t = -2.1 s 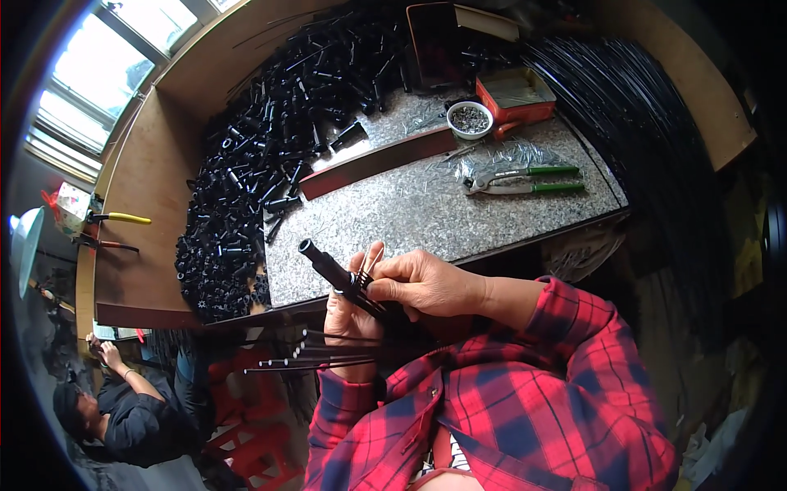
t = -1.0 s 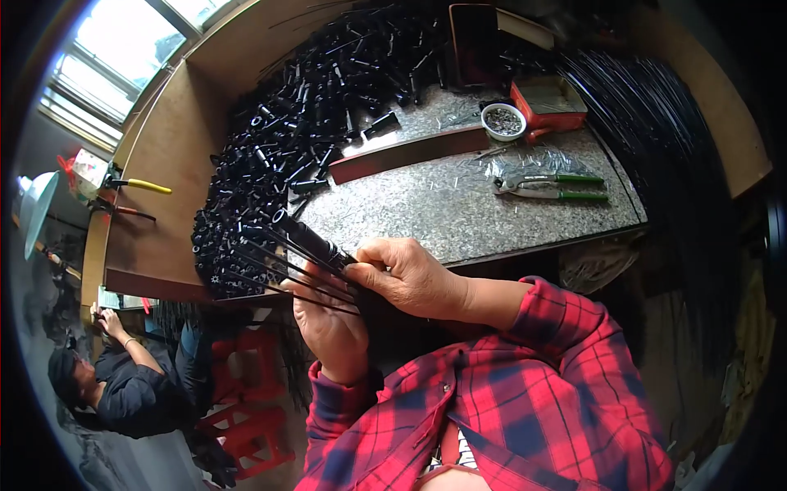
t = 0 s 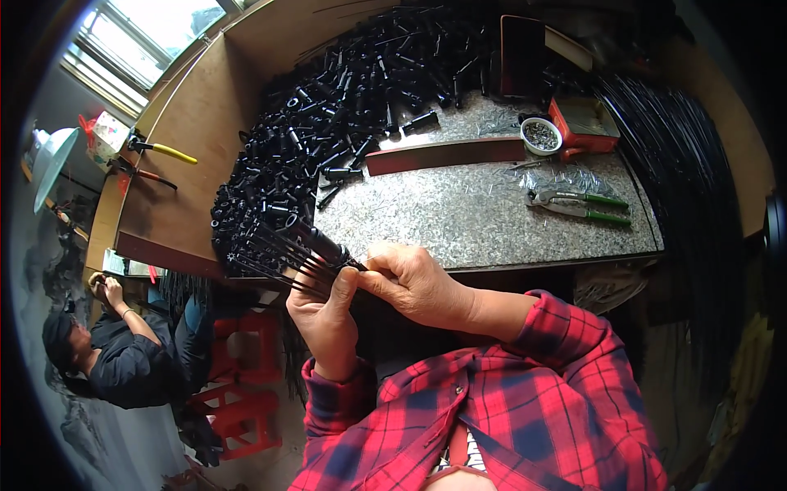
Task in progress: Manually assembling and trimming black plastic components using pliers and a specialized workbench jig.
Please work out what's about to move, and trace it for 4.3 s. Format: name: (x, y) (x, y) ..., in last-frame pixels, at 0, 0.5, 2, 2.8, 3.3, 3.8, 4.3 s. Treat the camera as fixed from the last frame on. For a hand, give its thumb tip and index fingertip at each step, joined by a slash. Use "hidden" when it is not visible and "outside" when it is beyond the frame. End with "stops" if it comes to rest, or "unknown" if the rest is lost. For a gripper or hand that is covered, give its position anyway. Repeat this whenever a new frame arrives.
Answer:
black umbrella rib bundle with plastic runner: (330, 255) (323, 270) (300, 279) (306, 283) (339, 283) (350, 300) (350, 294)
green-handled end-cutting pliers: (577, 206) (577, 206) (577, 206) (577, 206) (576, 202) (495, 242) (465, 240)
left hand: (349, 269)/(335, 254) (328, 282)/(325, 263) (334, 277)/(313, 263) (345, 275)/(336, 262) (383, 282)/(377, 279) (408, 337)/(378, 277) (401, 321)/(368, 257)
right hand: (357, 280)/(381, 280) (354, 290)/(375, 290) (342, 286)/(352, 284) (485, 268)/(490, 248) (587, 219)/(595, 207) (512, 272)/(538, 247) (482, 233)/(494, 218)

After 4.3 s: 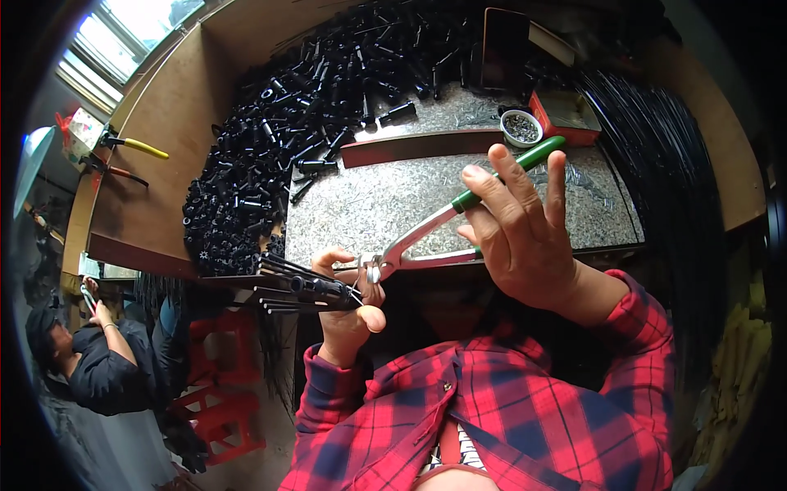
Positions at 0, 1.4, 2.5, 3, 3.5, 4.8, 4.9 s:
black umbrella rib bundle with plastic runner: (326, 292) (344, 284) (357, 286) (339, 282) (365, 285) (324, 289) (326, 286)
green-handled end-cutting pliers: (445, 233) (436, 302) (448, 283) (444, 290) (460, 285) (442, 245) (439, 249)
left hand: (381, 320)/(344, 253) (387, 329)/(383, 277) (401, 326)/(377, 252) (384, 325)/(370, 252) (420, 321)/(381, 270) (363, 329)/(354, 287) (369, 322)/(357, 285)
right hand: (462, 226)/(475, 210) (469, 333)/(467, 295) (480, 308)/(477, 280) (467, 320)/(485, 290) (498, 291)/(510, 253) (476, 234)/(499, 219) (473, 238)/(497, 224)

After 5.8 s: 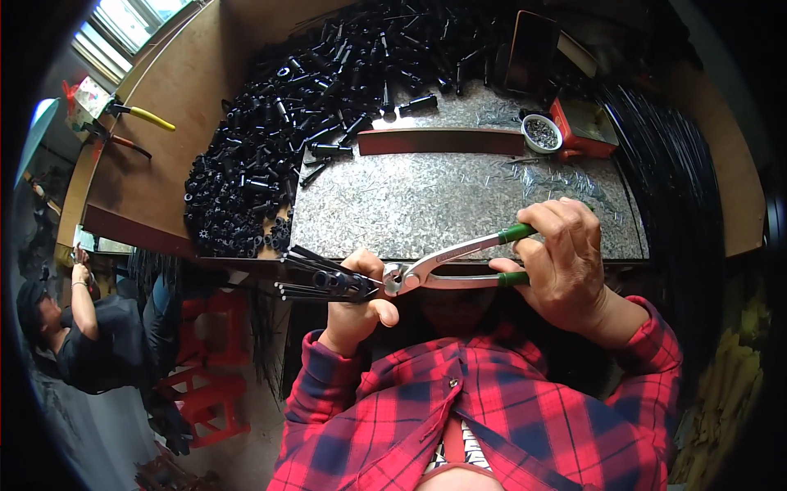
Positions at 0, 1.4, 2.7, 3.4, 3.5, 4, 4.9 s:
black umbrella rib bundle with plastic runner: (344, 285) (342, 288) (392, 296) (345, 281) (345, 279) (359, 278) (351, 277)
green-handled end-cutting pliers: (467, 261) (501, 226) (408, 271) (476, 239) (477, 241) (465, 252) (455, 262)
left hand: (396, 319)/(372, 283) (400, 293)/(375, 291) (437, 295)/(431, 286) (394, 278)/(379, 293) (398, 281)/(380, 287) (407, 317)/(382, 248) (408, 297)/(390, 262)
right hand: (502, 264)/(529, 247) (536, 239)/(553, 216) (428, 298)/(441, 255) (503, 248)/(530, 243) (507, 240)/(531, 233) (499, 242)/(508, 233) (482, 261)/(497, 251)

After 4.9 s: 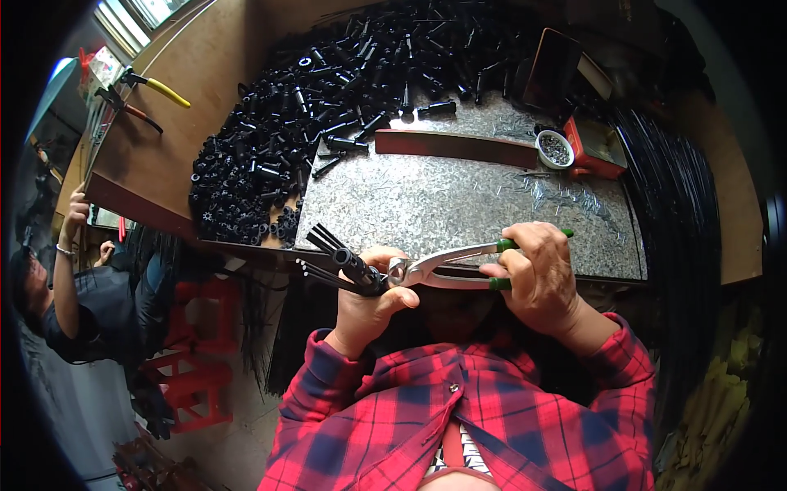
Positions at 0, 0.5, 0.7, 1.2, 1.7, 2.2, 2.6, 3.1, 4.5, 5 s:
black umbrella rib bundle with plastic runner: (360, 273) (362, 274) (357, 280) (382, 315) (373, 280) (375, 270) (396, 280) (401, 285) (373, 282) (376, 279)
green-handled end-cutting pliers: (465, 266) (466, 273) (462, 284) (476, 343) (465, 316) (462, 305) (481, 290) (477, 297) (547, 140) (533, 134)
left hand: (417, 297)/(399, 261) (412, 303)/(402, 262) (405, 322)/(408, 272) (408, 364)/(424, 306) (404, 330)/(417, 271) (401, 325)/(420, 269) (437, 327)/(435, 275) (437, 334)/(433, 268) (415, 316)/(405, 251) (421, 314)/(409, 252)
right hand: (491, 267)/(508, 258) (493, 274)/(512, 270) (494, 296)/(510, 281) (510, 375)/(503, 370) (503, 335)/(504, 332) (506, 318)/(504, 310) (513, 320)/(502, 275) (519, 318)/(487, 297) (560, 154)/(564, 148) (552, 149)/(551, 143)

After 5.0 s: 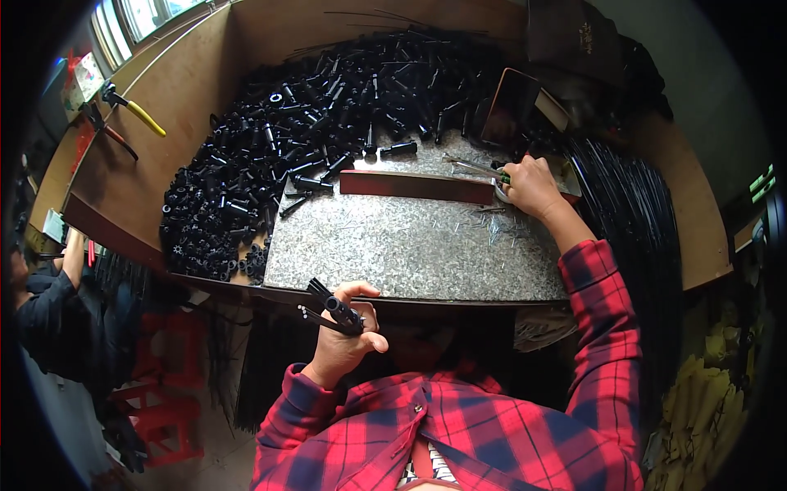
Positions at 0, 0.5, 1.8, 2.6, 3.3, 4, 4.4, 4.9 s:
black umbrella rib bundle with plastic runner: (343, 315) (351, 315) (362, 317) (359, 319) (306, 320) (321, 320) (334, 320) (330, 324)
green-handled end-cutting pliers: (489, 171) (486, 174) (397, 305) (398, 309) (381, 313) (400, 330) (406, 330) (410, 337)
left hand: (388, 347)/(373, 289) (397, 343)/(379, 286) (411, 353)/(385, 281) (406, 352)/(379, 280) (343, 366)/(353, 283) (363, 364)/(377, 306) (383, 361)/(380, 302) (378, 363)/(377, 310)
right hand: (507, 184)/(507, 178) (472, 208)/(478, 207) (385, 327)/(387, 317) (379, 330)/(382, 317) (419, 337)/(404, 293) (445, 325)/(420, 294) (452, 331)/(424, 294) (466, 336)/(428, 305)

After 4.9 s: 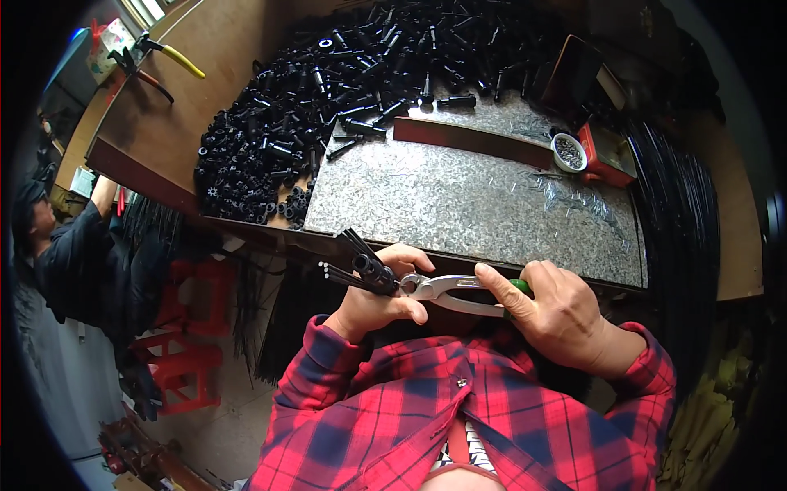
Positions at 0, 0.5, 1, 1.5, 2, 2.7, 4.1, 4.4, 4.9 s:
black umbrella rib bundle with plastic runner: (374, 274) (364, 267) (338, 257) (598, 291) (455, 261) (495, 255) (504, 221) (499, 228) (454, 242)
green-handled end-cutting pliers: (467, 293) (468, 291) (559, 230) stops
small black plastic notched cap: hidden hidden hidden hidden hidden hidden hidden (288, 179) (404, 159)
left hand: (422, 321)/(425, 264) (401, 288)/(409, 252) (222, 237)/(286, 204) (440, 302)/(499, 315) (457, 232)/(439, 145) (487, 218)/(489, 196) (288, 204)/(285, 195) (291, 187)/(288, 183) (399, 181)/(400, 141)
right hand: (516, 302)/(484, 262) (493, 323)/(481, 264) (484, 334)/(481, 322) (672, 309)/(636, 272) (437, 315)/(458, 307) (482, 239)/(475, 239) (511, 179)/(515, 176) (500, 192)/(502, 186) (439, 217)/(437, 207)

